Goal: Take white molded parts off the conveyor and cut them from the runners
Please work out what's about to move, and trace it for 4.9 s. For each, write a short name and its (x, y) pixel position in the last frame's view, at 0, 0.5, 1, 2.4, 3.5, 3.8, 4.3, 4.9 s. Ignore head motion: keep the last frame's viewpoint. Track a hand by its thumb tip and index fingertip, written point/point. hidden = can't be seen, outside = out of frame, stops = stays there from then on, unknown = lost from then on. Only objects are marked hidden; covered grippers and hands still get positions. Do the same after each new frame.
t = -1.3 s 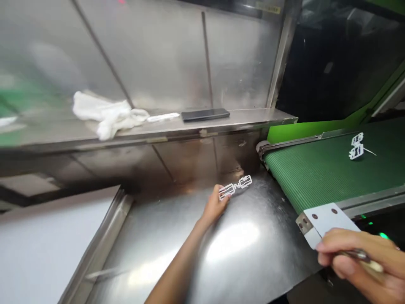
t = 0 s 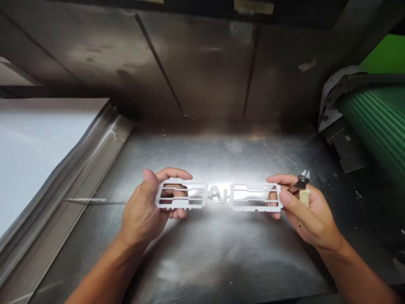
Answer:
side cutters with cream handles: (303, 187) (298, 184) (296, 184) hidden hidden (318, 176) (254, 207) (252, 206)
white molded plastic frame part: (218, 196) (223, 195) (222, 195) (222, 192) (231, 186) (234, 175) (247, 184) (251, 192)
left hand: (154, 167)/(187, 181) (163, 167)/(197, 181) (161, 162)/(194, 181) (146, 158)/(194, 182) (181, 168)/(207, 184) (208, 194)/(208, 178) (215, 204)/(214, 188) (220, 210)/(221, 194)
right hand: (281, 190)/(268, 180) (281, 181)/(268, 179) (279, 180)/(267, 179) unknown

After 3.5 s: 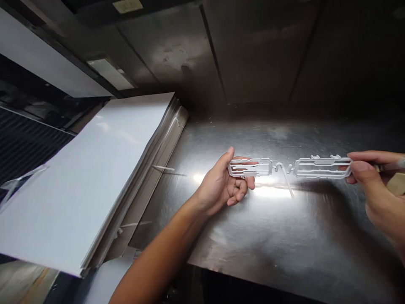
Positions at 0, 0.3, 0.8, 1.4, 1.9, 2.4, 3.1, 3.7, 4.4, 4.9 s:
side cutters with cream handles: hidden outside (310, 194) (309, 192) (310, 193) (298, 197) (290, 213) (338, 184) (303, 186) (305, 185)
white molded plastic frame part: (283, 168) (288, 156) (306, 165) (312, 175) (312, 177) (297, 181) (274, 167) (275, 182) (271, 177) (271, 181)
white S-shaped plastic runner: hidden hidden hidden hidden hidden hidden (268, 194) (304, 184) (308, 167) (313, 172)
left hand: (234, 145)/(255, 165) (262, 171)/(257, 159) (268, 182)/(267, 166) (273, 189)/(274, 173) (272, 189)/(275, 174) (274, 184)/(270, 171) (281, 179)/(266, 179) (273, 178)/(260, 176) (269, 174)/(255, 178) (271, 178)/(257, 181)

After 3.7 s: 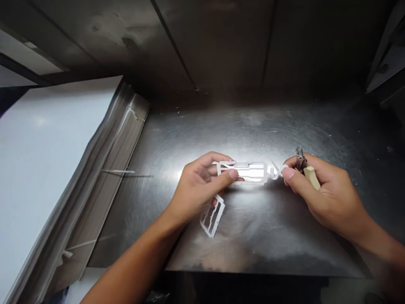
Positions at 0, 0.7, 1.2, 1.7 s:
side cutters with cream handles: (306, 167) (274, 173) stops
white S-shaped plastic runner: (274, 171) (279, 152) (283, 157) (283, 158)
right hand: (285, 168)/(286, 177) (273, 174)/(271, 145) (274, 174)/(272, 144) (272, 175)/(280, 141)

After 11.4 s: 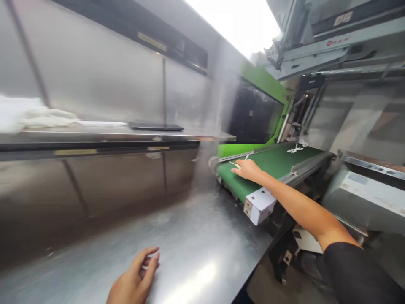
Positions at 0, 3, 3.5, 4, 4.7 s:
side cutters with cream handles: (237, 165) hidden (206, 210) stops
white molded plastic frame part: (247, 157) (159, 233) (159, 237) stops

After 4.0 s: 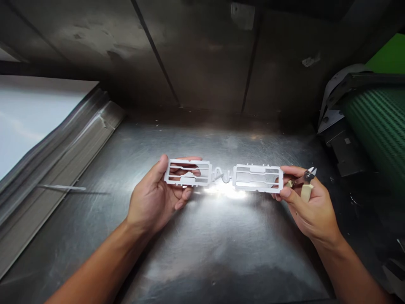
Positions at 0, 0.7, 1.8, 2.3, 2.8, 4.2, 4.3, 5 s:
side cutters with cream handles: (306, 183) (307, 183) (303, 180) (308, 181) (313, 182) (251, 211) (251, 211) (248, 208)
white molded plastic frame part: (222, 176) (223, 176) (227, 178) (226, 179) (231, 183) (250, 195) stops
left hand: (170, 155)/(198, 161) (173, 156)/(195, 165) (177, 159)/(202, 164) (161, 157)/(204, 165) (181, 161)/(214, 170) (225, 204)/(230, 194) (225, 205)/(232, 195) (226, 201)/(228, 190)

